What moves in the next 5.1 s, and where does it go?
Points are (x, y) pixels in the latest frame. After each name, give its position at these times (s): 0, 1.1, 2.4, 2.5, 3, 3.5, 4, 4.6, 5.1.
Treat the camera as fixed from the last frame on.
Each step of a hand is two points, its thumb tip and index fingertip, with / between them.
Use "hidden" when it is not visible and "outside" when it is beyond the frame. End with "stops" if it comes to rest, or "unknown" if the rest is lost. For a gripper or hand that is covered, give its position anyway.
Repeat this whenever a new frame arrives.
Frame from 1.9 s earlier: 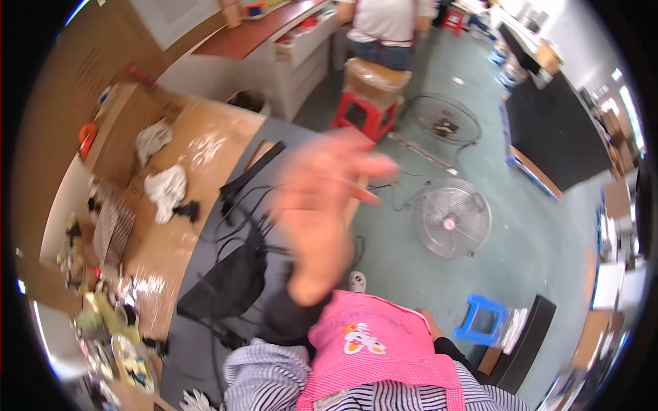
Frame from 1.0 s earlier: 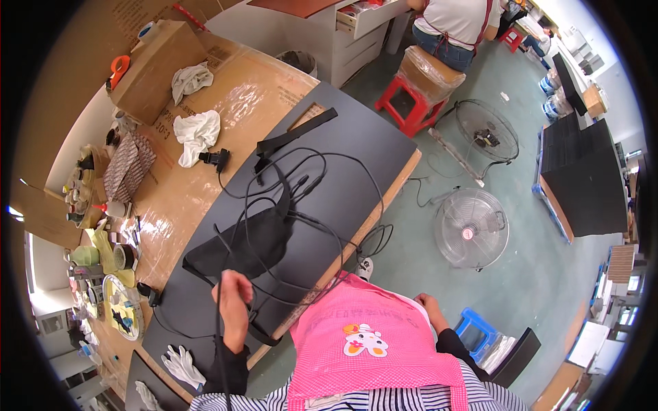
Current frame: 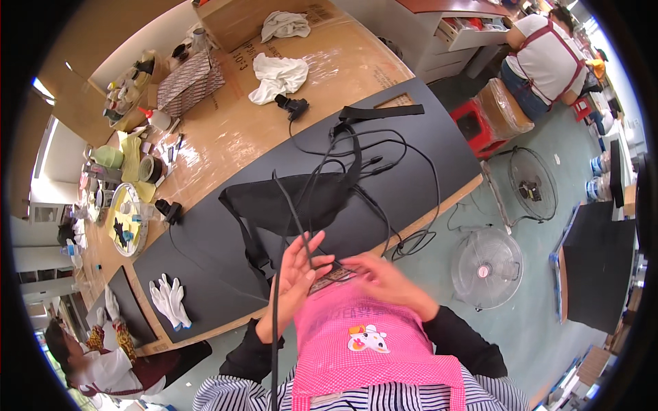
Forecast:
black waist bag: (293, 200) (293, 200) (293, 200) (293, 200) (293, 200) (294, 210) (279, 245) (287, 237) (287, 237)
black wrist camera with strap: (170, 212) (201, 246) (184, 165) (142, 209) (181, 269) (176, 273) (174, 274) (179, 274) (181, 274)
left hand: (315, 270)/(307, 233) (238, 262)/(241, 260) (209, 169)/(187, 133) (153, 208)/(140, 202) (175, 268)/(179, 268) (177, 270)/(173, 275) (182, 272)/(169, 278) (189, 272)/(169, 279) (188, 275)/(163, 275)
right hand: (357, 278)/(349, 266) (405, 223)/(383, 225) (221, 144)/(226, 104) (281, 122)/(287, 115) (286, 247)/(285, 233) (279, 213)/(283, 210) (269, 245)/(274, 244) (323, 267)/(327, 263) (489, 90)/(496, 92)

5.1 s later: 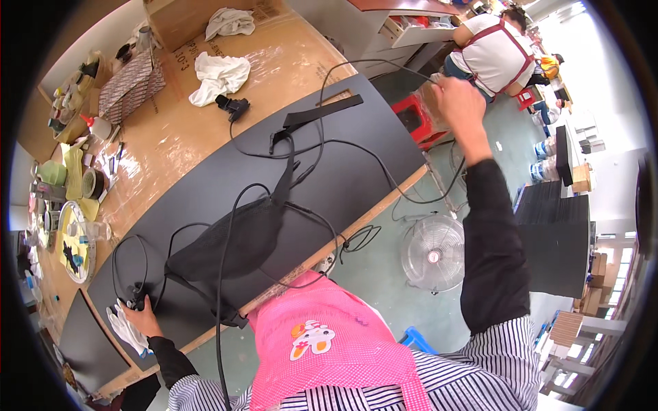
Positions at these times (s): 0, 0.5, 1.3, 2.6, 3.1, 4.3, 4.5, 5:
black waist bag: (234, 245) (234, 245) (233, 245) (236, 247) (257, 245) hidden hidden (199, 235)
left hand: (143, 297)/(120, 301) (148, 309)/(121, 313) (278, 227)/(270, 210) (334, 259)/(331, 214) (334, 206)/(350, 200) (433, 229)/(424, 226) (419, 281)/(413, 276) (351, 333)/(350, 324)
right hand: (435, 86)/(442, 88) (366, 83)/(380, 65) (296, 196)/(288, 200) (342, 261)/(336, 244) (394, 314)/(394, 307) (213, 347)/(209, 343) (202, 295)/(199, 291) (187, 290)/(178, 300)

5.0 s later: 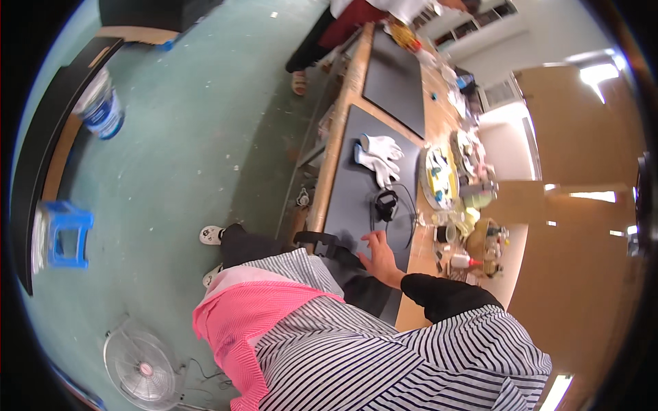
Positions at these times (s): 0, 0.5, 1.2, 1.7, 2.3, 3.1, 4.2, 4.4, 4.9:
black waist bag: (365, 290) (364, 292) (367, 289) (364, 289) (352, 281) (226, 390) (210, 349) (204, 354) (217, 337)
left hand: (204, 333)/(209, 336) (217, 317)/(222, 323) (218, 314)/(224, 321) (213, 319)/(220, 327) (205, 353)/(217, 357) (204, 380)/(218, 375) (182, 341)/(202, 333) (179, 343)/(199, 336) (186, 315)/(207, 310)
right hand: (359, 255)/(362, 239) (344, 239)/(341, 227) (394, 192)/(396, 198) (380, 191)/(379, 191) (350, 216)/(336, 211) (218, 262)/(206, 253) (242, 262)/(245, 241) (238, 248)/(238, 240) (280, 239)/(278, 232)

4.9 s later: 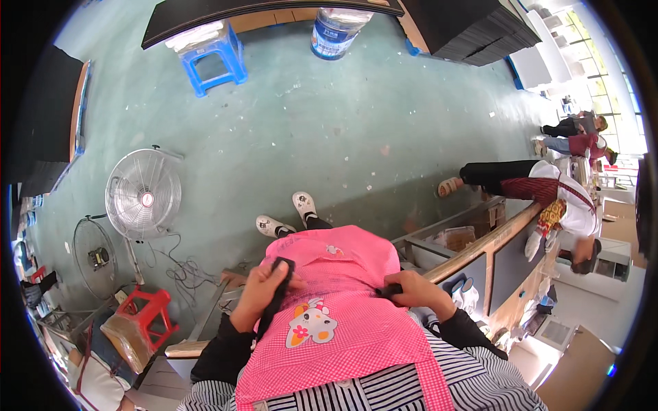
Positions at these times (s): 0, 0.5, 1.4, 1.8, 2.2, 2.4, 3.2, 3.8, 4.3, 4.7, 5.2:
black waist bag: (276, 293) (215, 320) (264, 292) (447, 314) (227, 318) (249, 302) (275, 298) (281, 301) (289, 303) (283, 299) (289, 297)
left hand: (281, 260)/(294, 272) (171, 273)/(185, 276) (269, 267)/(283, 279) (190, 320)/(210, 332) (200, 280)/(220, 283) (240, 266)/(259, 274) (262, 282)/(284, 289) (257, 291)/(278, 308) (280, 295)/(293, 299) (285, 310)/(280, 294) (268, 327)/(270, 302)
right hand: (390, 294)/(392, 288) (401, 261)/(405, 260) (410, 269)/(410, 270) (477, 302)/(481, 308) (404, 217)/(402, 222) (301, 274)/(303, 256) (300, 293)/(291, 276) (304, 297)/(290, 275) (301, 290)/(289, 268) (294, 282)/(294, 271) (374, 245)/(374, 242)

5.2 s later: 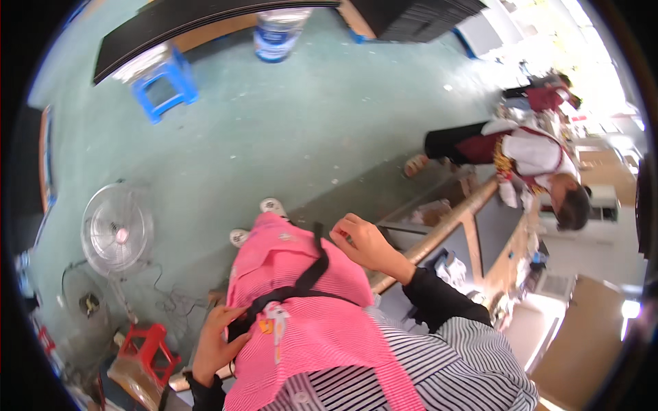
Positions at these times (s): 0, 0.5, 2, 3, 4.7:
left hand: (249, 337)/(245, 311) (213, 323)/(223, 330) (226, 296)/(230, 300) outside unknown
right hand: (336, 235)/(336, 232) (365, 259)/(358, 268) (255, 188)/(257, 188) (234, 206)/(238, 206) (210, 237)/(208, 239)

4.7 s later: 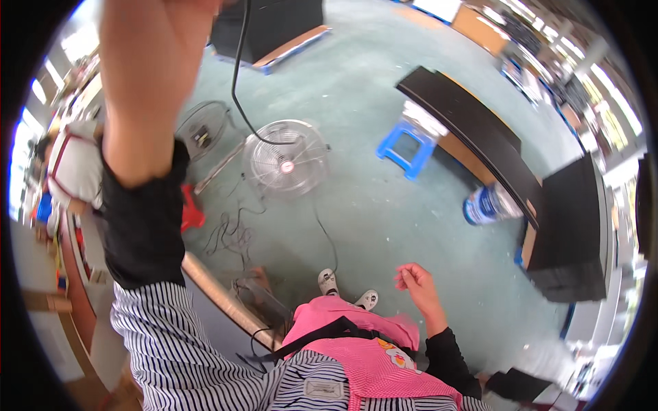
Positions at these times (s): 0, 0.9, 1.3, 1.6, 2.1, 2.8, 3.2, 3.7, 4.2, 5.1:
black wrist camera with strap: hidden (436, 254) (419, 255) (422, 253) (424, 270) (427, 256) (408, 255) (431, 225) (395, 238) (393, 265)
right hand: (404, 271)/(398, 270) (439, 275)/(442, 252) (429, 263)/(423, 245) (434, 254)/(420, 246) (431, 262)/(417, 249) (431, 241)/(405, 247) (415, 245)/(396, 247) (421, 204)/(413, 211) (391, 227)/(393, 226) (394, 247)/(369, 225)

